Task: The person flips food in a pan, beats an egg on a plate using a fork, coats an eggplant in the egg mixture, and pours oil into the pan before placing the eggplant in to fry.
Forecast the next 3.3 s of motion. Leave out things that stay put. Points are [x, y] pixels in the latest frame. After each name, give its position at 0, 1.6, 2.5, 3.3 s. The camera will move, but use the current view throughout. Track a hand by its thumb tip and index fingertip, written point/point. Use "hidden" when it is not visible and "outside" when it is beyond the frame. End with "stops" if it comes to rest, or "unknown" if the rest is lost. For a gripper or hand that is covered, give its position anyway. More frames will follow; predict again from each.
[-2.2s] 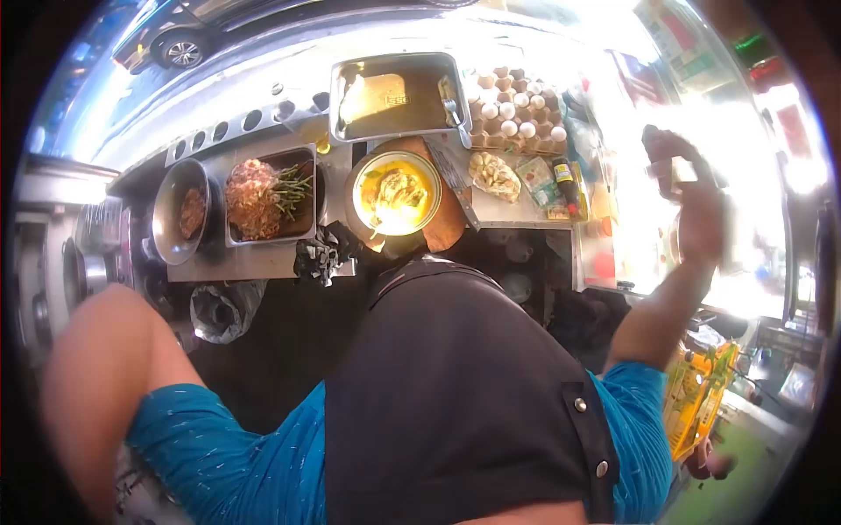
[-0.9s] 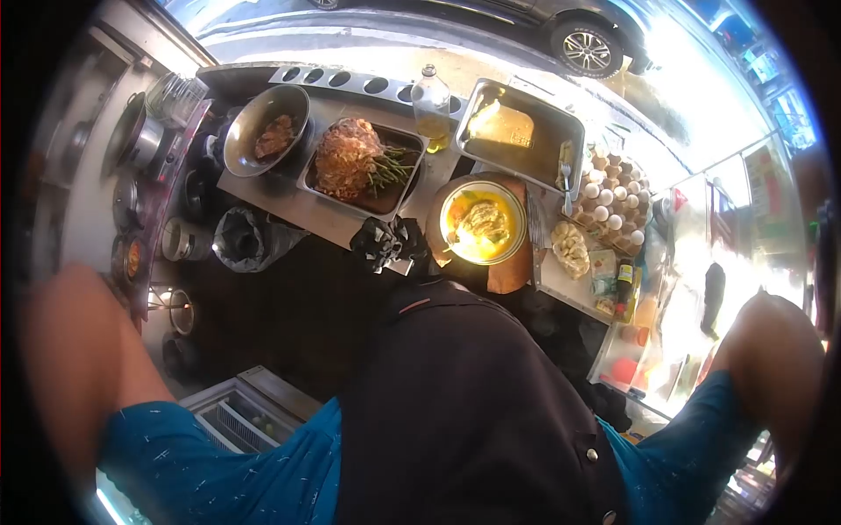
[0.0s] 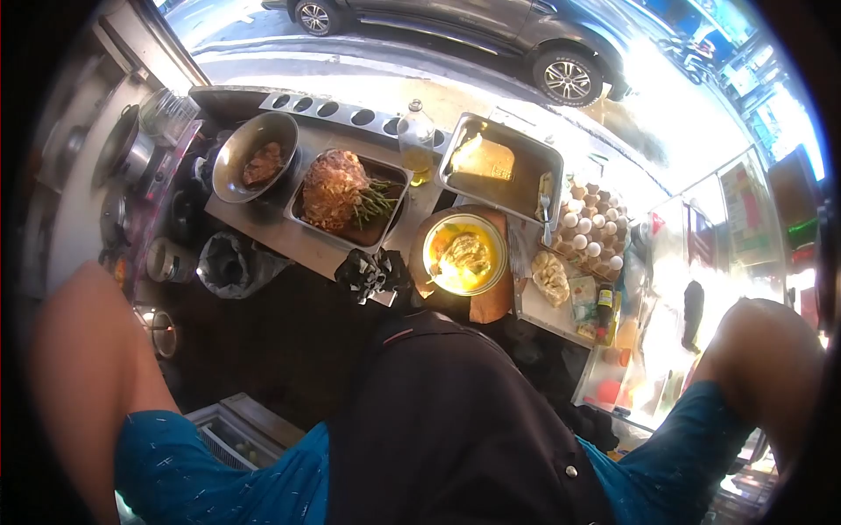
left hand: outside outside/[106, 453] [226, 248]/[203, 227] [264, 355]/[268, 361]

